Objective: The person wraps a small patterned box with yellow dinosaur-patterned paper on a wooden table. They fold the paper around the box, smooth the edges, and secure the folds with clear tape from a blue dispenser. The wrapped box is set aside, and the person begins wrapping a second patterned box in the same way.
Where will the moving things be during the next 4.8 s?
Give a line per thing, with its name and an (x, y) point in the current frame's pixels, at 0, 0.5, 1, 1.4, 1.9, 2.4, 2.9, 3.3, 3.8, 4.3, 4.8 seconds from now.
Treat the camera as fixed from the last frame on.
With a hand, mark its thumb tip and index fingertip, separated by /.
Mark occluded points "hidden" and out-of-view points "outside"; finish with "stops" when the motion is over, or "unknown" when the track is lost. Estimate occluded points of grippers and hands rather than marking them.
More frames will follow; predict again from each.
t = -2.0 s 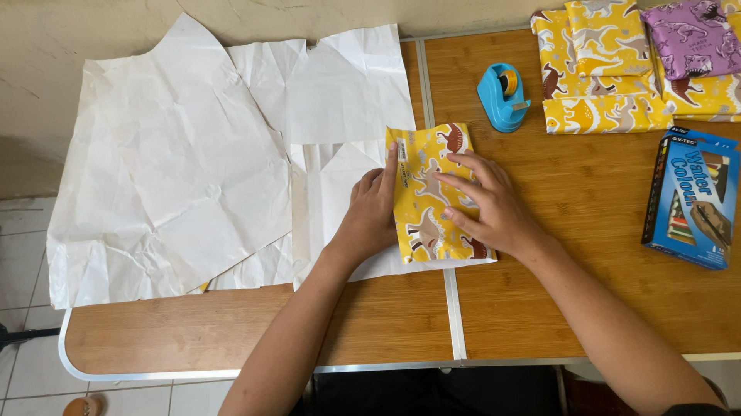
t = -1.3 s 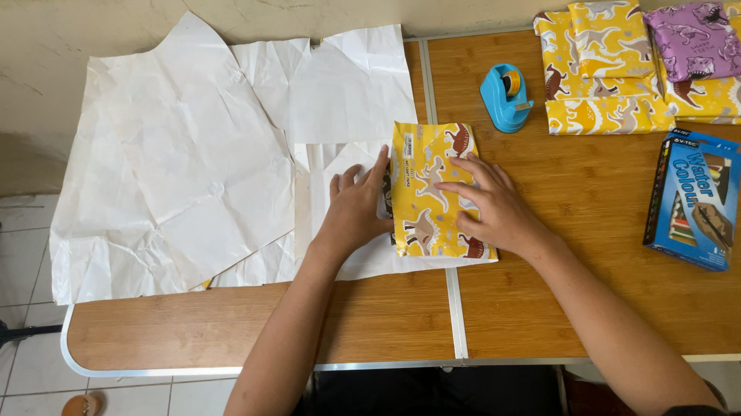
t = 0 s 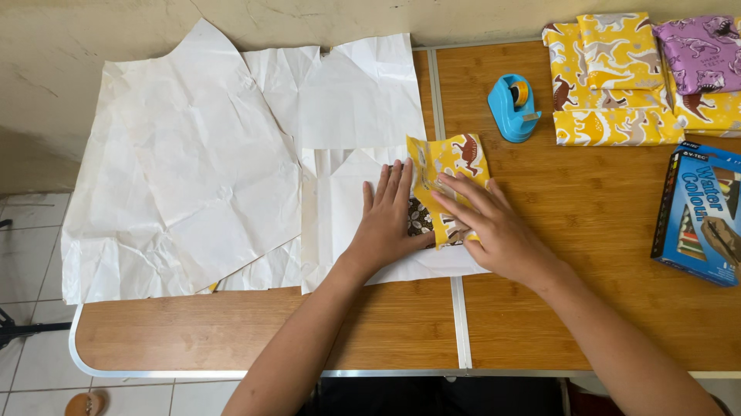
yellow dinosaur wrapping paper sheet with white back: (408, 211) (412, 213) (406, 208) (406, 205) (426, 232) (442, 238) (448, 195) (446, 200) (448, 196) (446, 196) (442, 203)
small brown floral-patterned box: (424, 215) (409, 213) (395, 212) (419, 210) (422, 221) (440, 217) (443, 207) (442, 209) (446, 207) (445, 187) (445, 187)
left hand: (438, 235)/(405, 160) (420, 231)/(398, 169) (408, 209)/(394, 168) (400, 204)/(385, 150) (393, 192)/(365, 142) (401, 195)/(387, 155) (408, 215)/(370, 139) (402, 228)/(399, 178) (431, 251)/(397, 178) (358, 289)/(403, 264) (377, 296)/(378, 298)
right hand: (463, 232)/(432, 189) (452, 268)/(420, 213) (441, 283)/(418, 216) (468, 240)/(442, 196) (506, 203)/(504, 158) (520, 162)/(511, 153) (505, 171)/(556, 124) (476, 226)/(463, 181) (473, 210)/(465, 172) (523, 294)/(488, 256) (544, 312)/(533, 306)

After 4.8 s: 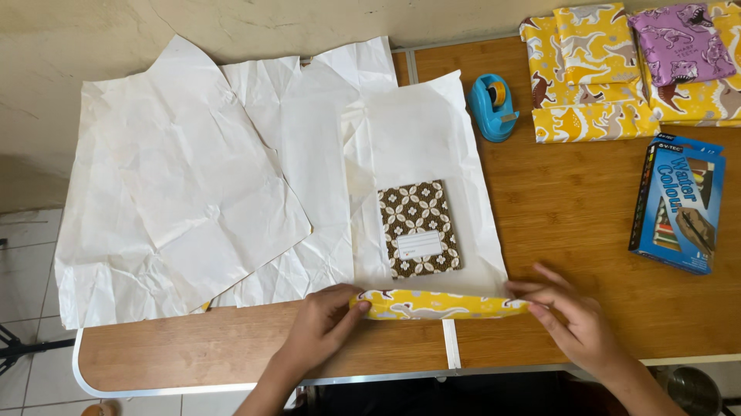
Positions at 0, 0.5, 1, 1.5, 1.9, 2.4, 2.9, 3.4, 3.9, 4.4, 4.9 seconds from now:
yellow dinosaur wrapping paper sheet with white back: (426, 206) (425, 199) (416, 197) (418, 203) (425, 208) (428, 209) (428, 221) (427, 239) (425, 244) (432, 214) (431, 214)
left hand: (364, 304)/(366, 305) (368, 236)/(364, 243) (355, 226)/(352, 221) (361, 238)/(356, 219) (441, 301)/(429, 252) (438, 297)/(427, 252) (424, 280)/(422, 250) (418, 283)/(422, 259) (386, 300)/(399, 271) (375, 215)/(353, 204) (376, 241)/(380, 246)
right hand: (531, 310)/(521, 303) (489, 237)/(517, 181) (468, 232)/(460, 206) (476, 248)/(467, 226) (480, 222)/(482, 198) (435, 124)/(424, 97) (452, 165)/(429, 154) (471, 256)/(454, 249) (487, 291)/(464, 284) (508, 181)/(521, 140) (511, 345)/(487, 301)

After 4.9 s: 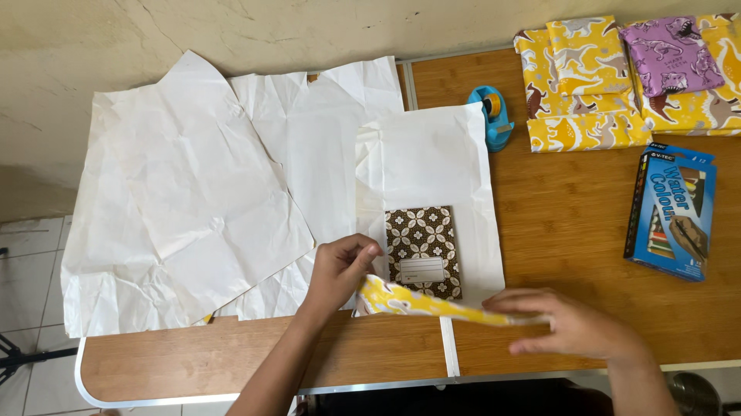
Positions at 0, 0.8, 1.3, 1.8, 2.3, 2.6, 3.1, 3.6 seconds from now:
yellow dinosaur wrapping paper sheet with white back: (431, 220) (414, 172) (405, 156) (409, 170) (413, 165) (410, 165) (416, 161) (424, 185)
small brown floral-patterned box: (423, 253) (409, 179) (411, 179) (424, 191) (426, 183) (428, 183) (427, 179) (433, 199)
left hand: (376, 247)/(380, 252) (397, 239)/(411, 209) (406, 221)/(410, 199) (408, 238)/(411, 206) (374, 224)/(397, 222) (385, 229)/(376, 221) (395, 213)/(383, 170) (390, 242)/(388, 222)
right hand: (511, 351)/(487, 306) (502, 191)/(529, 142) (499, 193)/(488, 182) (498, 201)/(484, 194) (502, 186)/(492, 173) (491, 189)/(487, 174) (492, 194)/(489, 173) (495, 211)/(488, 177)

